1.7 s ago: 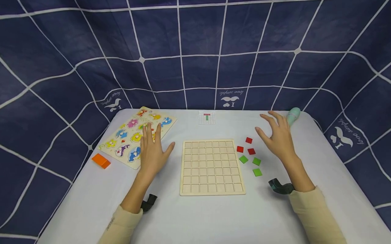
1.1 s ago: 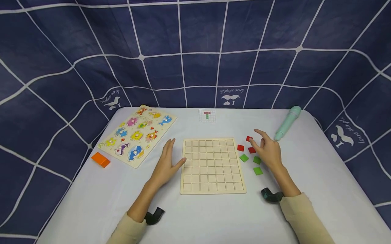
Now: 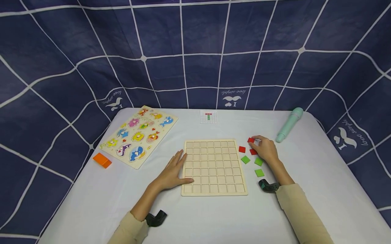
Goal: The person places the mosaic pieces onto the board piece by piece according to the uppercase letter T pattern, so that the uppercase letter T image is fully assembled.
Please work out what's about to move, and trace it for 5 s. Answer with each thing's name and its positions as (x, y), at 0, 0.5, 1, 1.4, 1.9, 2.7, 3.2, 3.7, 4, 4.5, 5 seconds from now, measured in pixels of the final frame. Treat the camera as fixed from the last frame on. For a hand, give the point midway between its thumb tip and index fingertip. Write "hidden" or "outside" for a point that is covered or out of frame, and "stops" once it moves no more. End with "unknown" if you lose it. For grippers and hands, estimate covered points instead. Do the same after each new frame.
red square tile: (251, 140) (250, 138) (229, 139) (210, 143) (204, 148) stops
right hand: (251, 142) (249, 140) (228, 140) (208, 144) (201, 149) (201, 151) (202, 151) (219, 148) (237, 148) (241, 149) (242, 151)

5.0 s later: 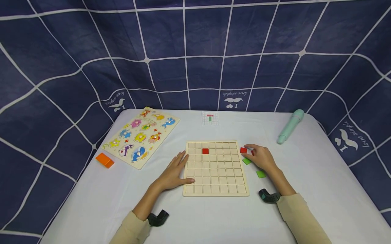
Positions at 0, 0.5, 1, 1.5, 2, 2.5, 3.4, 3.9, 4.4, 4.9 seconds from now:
red square tile: (243, 150) (244, 150) (239, 146) (219, 145) (213, 150) stops
right hand: (243, 152) (243, 152) (239, 148) (218, 147) (211, 150) (211, 152) (246, 151) (253, 153) (255, 155) (255, 156)

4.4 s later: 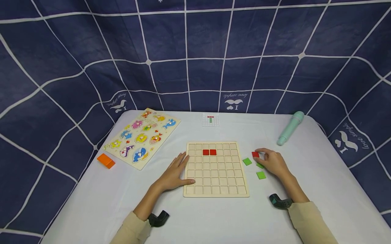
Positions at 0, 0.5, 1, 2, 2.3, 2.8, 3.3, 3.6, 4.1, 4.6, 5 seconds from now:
red square tile: (255, 155) (254, 155) (254, 155) (225, 151) (220, 150) stops
right hand: (255, 156) (255, 157) (255, 158) (223, 153) (219, 152) (217, 153) (218, 152) (221, 153) (244, 159) (246, 162) (245, 164)

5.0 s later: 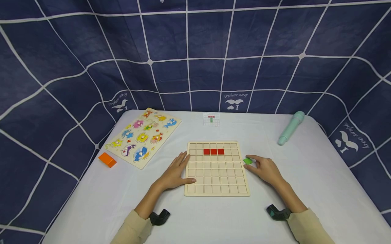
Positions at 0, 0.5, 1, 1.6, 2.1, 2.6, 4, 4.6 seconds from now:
green square tile: (247, 161) (248, 162) (249, 158) (221, 156) (214, 158) stops
right hand: (245, 163) (249, 165) (250, 160) (221, 158) (214, 159) (216, 159) (262, 166) (263, 166)

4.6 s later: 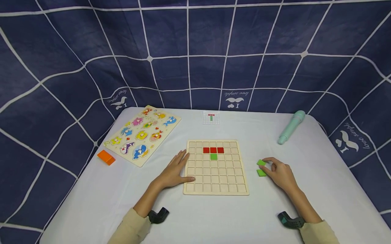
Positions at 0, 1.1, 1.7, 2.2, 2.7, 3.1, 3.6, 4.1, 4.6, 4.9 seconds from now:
green square tile: (261, 163) (242, 162) (215, 163) stops
right hand: (263, 166) (242, 164) (213, 165) (212, 165) (220, 166) (244, 169) (261, 172) (260, 175) (264, 177) (262, 172)

